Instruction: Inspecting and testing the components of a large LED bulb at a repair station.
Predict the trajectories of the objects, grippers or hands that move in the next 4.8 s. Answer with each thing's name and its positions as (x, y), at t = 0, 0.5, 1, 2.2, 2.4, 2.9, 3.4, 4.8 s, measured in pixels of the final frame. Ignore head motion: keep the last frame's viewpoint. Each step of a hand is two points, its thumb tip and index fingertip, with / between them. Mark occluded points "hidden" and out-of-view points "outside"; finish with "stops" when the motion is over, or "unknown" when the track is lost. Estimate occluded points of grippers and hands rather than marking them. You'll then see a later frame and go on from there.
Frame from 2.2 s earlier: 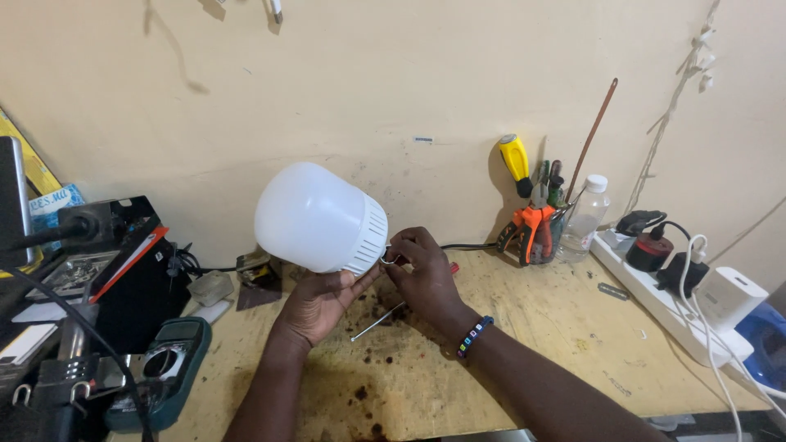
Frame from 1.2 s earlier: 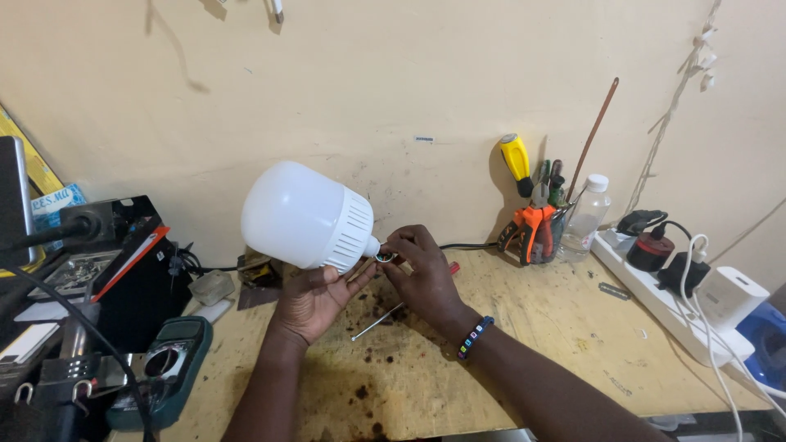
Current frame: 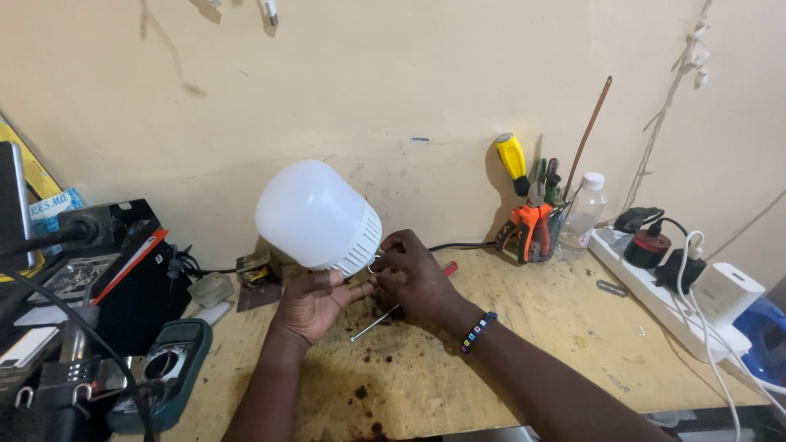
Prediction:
large white LED bulb: (318, 219) (310, 220) (298, 219) (301, 220) (302, 220) (303, 218) (308, 218) (320, 219)
red-handled screwdriver: (391, 312) (407, 301) (411, 291) (398, 238) (399, 238) (398, 239) (399, 238) (412, 243)
small white bulb base cap with orange button: (375, 264) (371, 263) (361, 261) (356, 264) (356, 264) (355, 264) (356, 264) (356, 275)
left hand: (336, 279)/(335, 226) (329, 274)/(326, 219) (322, 269)/(318, 223) (329, 261)/(325, 228) (328, 260)/(324, 226) (330, 259)/(324, 226) (335, 262)/(324, 227) (342, 260)/(335, 235)
right hand: (377, 277)/(375, 270) (437, 261)/(460, 260) (422, 236)/(422, 240) (430, 217)/(430, 207) (428, 218)/(428, 208) (428, 218)/(428, 207) (419, 222)/(418, 212) (436, 210)/(434, 214)

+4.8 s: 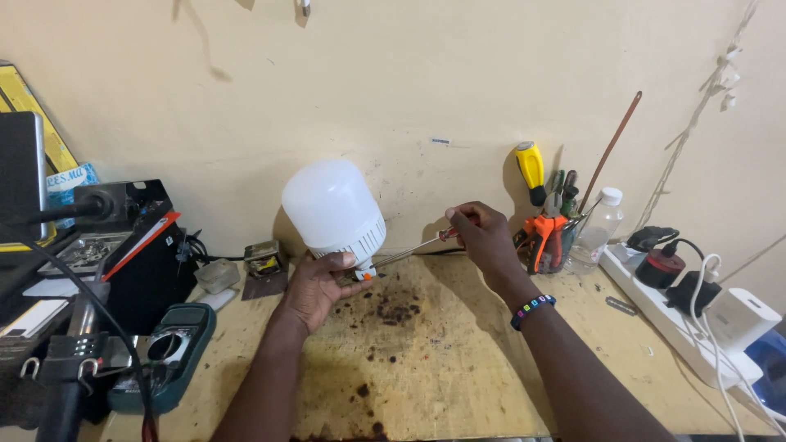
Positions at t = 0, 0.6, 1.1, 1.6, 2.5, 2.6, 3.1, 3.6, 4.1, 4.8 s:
large white LED bulb: (334, 214) (333, 214) (331, 215) (318, 214) stops
red-handled screwdriver: (424, 244) (428, 241) (420, 241) (406, 249) (406, 250) (406, 250) (407, 246) (411, 243) stops
left hand: (353, 256)/(347, 231) (351, 257)/(350, 233) (338, 258)/(352, 238) (321, 254)/(339, 235) stops
right hand: (450, 213)/(447, 217) (446, 225)/(448, 207) (437, 220)/(434, 203) (420, 227)/(421, 213) (422, 223)/(417, 220) (421, 228)/(413, 215) (427, 231)/(423, 209) (430, 242)/(430, 216) (427, 228)/(433, 221) (429, 235)/(433, 219)

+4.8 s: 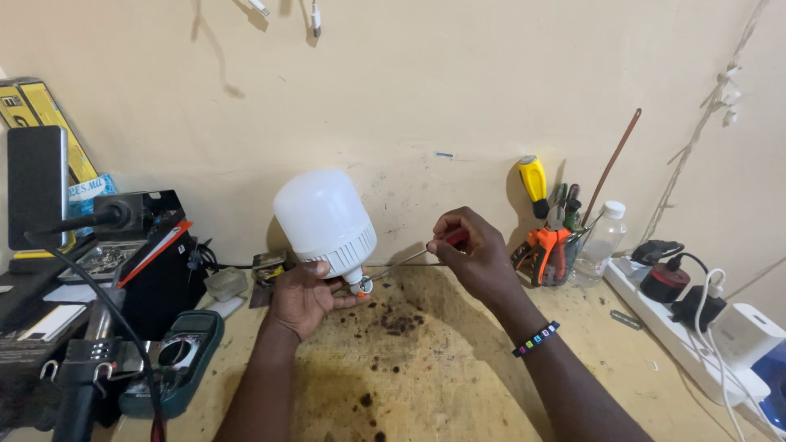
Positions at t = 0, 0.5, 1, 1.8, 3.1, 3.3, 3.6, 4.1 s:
red-handled screwdriver: (420, 254) (422, 254) (424, 255) (426, 254) (434, 285) (436, 294) (423, 308) (423, 308)
small white bulb base cap with orange button: (362, 287) (362, 288) (363, 289) (364, 288) (371, 286) (375, 291) (378, 289) (381, 286)
left hand: (324, 266)/(340, 243) (324, 263)/(343, 244) (324, 265)/(342, 245) (326, 264)/(345, 244) (313, 272)/(345, 239) (328, 274)/(354, 242) (331, 272)/(355, 244) (336, 264)/(361, 241)
right hand: (433, 246)/(437, 231) (431, 245)/(439, 233) (434, 242)/(441, 232) (436, 241)/(445, 234) (451, 260)/(458, 255) (443, 273)/(457, 268) (405, 290)/(401, 265) (380, 297)/(389, 266)

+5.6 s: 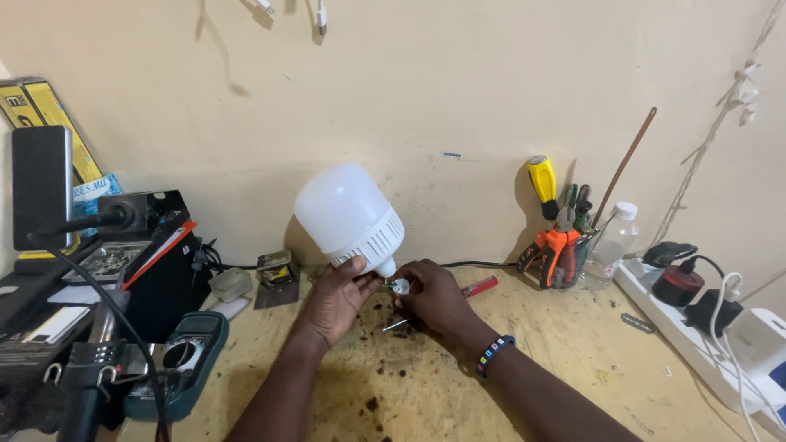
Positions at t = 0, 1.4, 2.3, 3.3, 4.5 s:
right hand: (397, 302)/(397, 280) (420, 271)/(408, 262) (417, 275)/(409, 263) (415, 278)/(411, 270) (419, 274)/(413, 269)

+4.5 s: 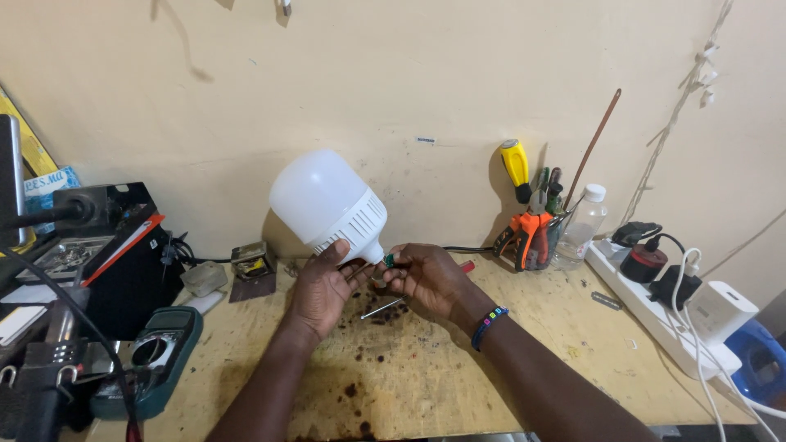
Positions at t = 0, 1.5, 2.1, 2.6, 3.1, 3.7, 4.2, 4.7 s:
large white LED bulb: (329, 207) (348, 244) (338, 253) (338, 253) (338, 253) (338, 253) (338, 253) (351, 240)
left hand: (343, 237)/(349, 227) (381, 281)/(342, 231) (418, 254)/(422, 246) (428, 260)/(425, 258) (495, 248)/(492, 249) (605, 277)/(596, 289) (502, 207)/(515, 209) (379, 258)/(318, 200)
right hand: (394, 259)/(388, 254) (458, 203)/(428, 226) (482, 193)/(414, 215) (477, 193)/(410, 220) (463, 202)/(416, 226) (448, 210)/(422, 230) (430, 226)/(416, 232) (413, 238)/(406, 231)

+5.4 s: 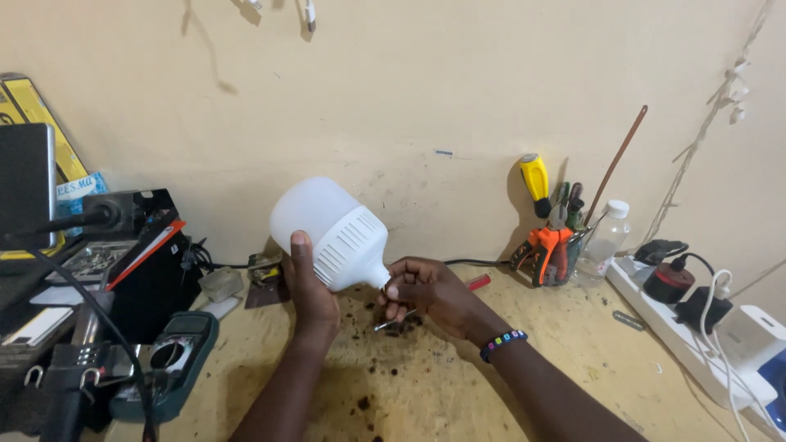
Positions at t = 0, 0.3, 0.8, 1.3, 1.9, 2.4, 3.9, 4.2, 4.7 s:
large white LED bulb: (330, 235) (334, 222) (412, 201) (422, 200) (342, 267) (305, 258) (317, 263) stops
left hand: (297, 235)/(298, 218) (318, 223)/(303, 211) (348, 197)/(351, 176) (327, 268)/(327, 269) (282, 224)/(290, 226) (388, 220)/(392, 213) (412, 253)/(414, 241) stops
right hand: (388, 292)/(379, 281) (388, 280)/(385, 236) (396, 267)/(418, 202) (400, 269)/(422, 210) (355, 324)/(346, 298) (379, 305)/(378, 286) (422, 251)/(421, 244) stops

